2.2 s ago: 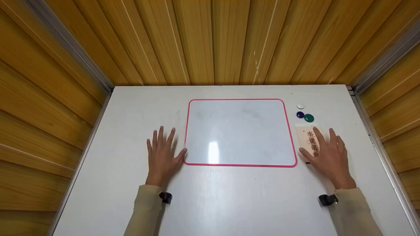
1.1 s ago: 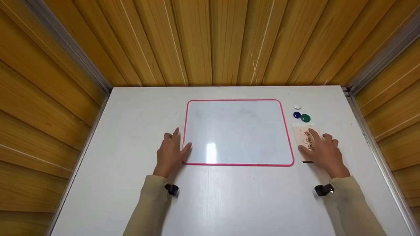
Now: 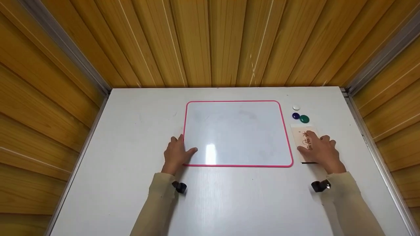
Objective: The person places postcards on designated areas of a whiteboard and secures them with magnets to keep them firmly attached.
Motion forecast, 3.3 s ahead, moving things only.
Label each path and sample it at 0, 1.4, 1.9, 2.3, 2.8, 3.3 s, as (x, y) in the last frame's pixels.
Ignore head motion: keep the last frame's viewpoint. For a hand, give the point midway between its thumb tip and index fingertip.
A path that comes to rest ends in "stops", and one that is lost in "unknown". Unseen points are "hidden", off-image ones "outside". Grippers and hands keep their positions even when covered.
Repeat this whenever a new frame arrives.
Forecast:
peach postcard with red characters: (304, 143) (304, 142) (306, 139) (307, 136) (308, 131) (306, 130)
right hand: (307, 142) (313, 139) (318, 136) (317, 132) (319, 129) (317, 127)

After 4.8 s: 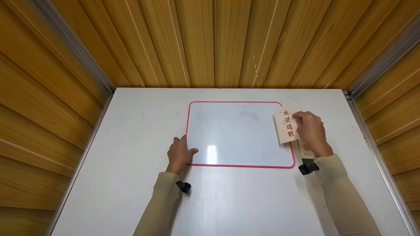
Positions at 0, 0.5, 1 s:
peach postcard with red characters: (288, 123) (282, 123) (275, 123)
right hand: (299, 120) (292, 119) (285, 119)

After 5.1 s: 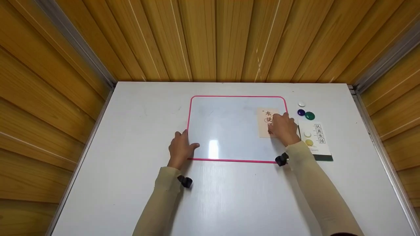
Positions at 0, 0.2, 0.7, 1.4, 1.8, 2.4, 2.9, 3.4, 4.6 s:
right hand: (276, 127) (276, 127) (275, 126) (275, 123) (277, 120) (280, 112) (292, 104) (297, 106) (305, 114)

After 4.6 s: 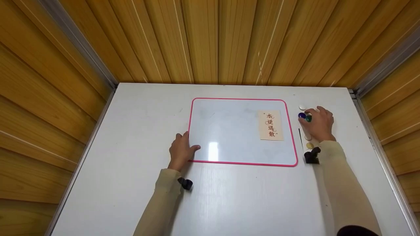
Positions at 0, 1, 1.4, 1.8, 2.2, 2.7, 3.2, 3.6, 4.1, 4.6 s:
blue round magnet: (302, 115) (302, 115) (302, 112) (298, 110) (293, 108) (287, 106) (281, 105) (277, 105) (272, 107) (269, 108)
right hand: (306, 118) (307, 118) (306, 116) (302, 114) (297, 112) (291, 110) (285, 108) (281, 108) (275, 109) (272, 110)

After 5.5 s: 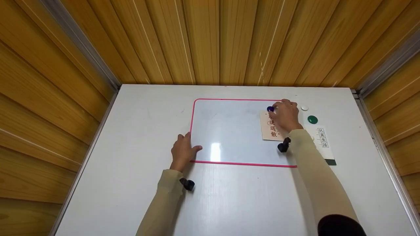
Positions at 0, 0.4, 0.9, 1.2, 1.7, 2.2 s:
right hand: (274, 112) (275, 112) (275, 112) (276, 111) (284, 110) (296, 115)

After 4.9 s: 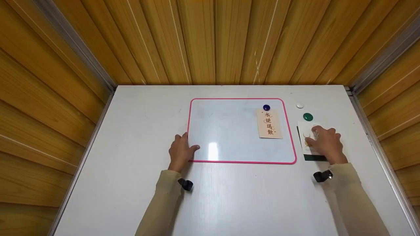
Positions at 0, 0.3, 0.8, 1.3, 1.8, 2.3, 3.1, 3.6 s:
white postcard with yellow circle: (312, 138) (312, 137) (312, 137) (312, 136) (312, 133) (311, 130) (300, 126) (290, 121)
right hand: (313, 136) (314, 136) (316, 134) (323, 131) (324, 127) (323, 125) (312, 120) (301, 116)

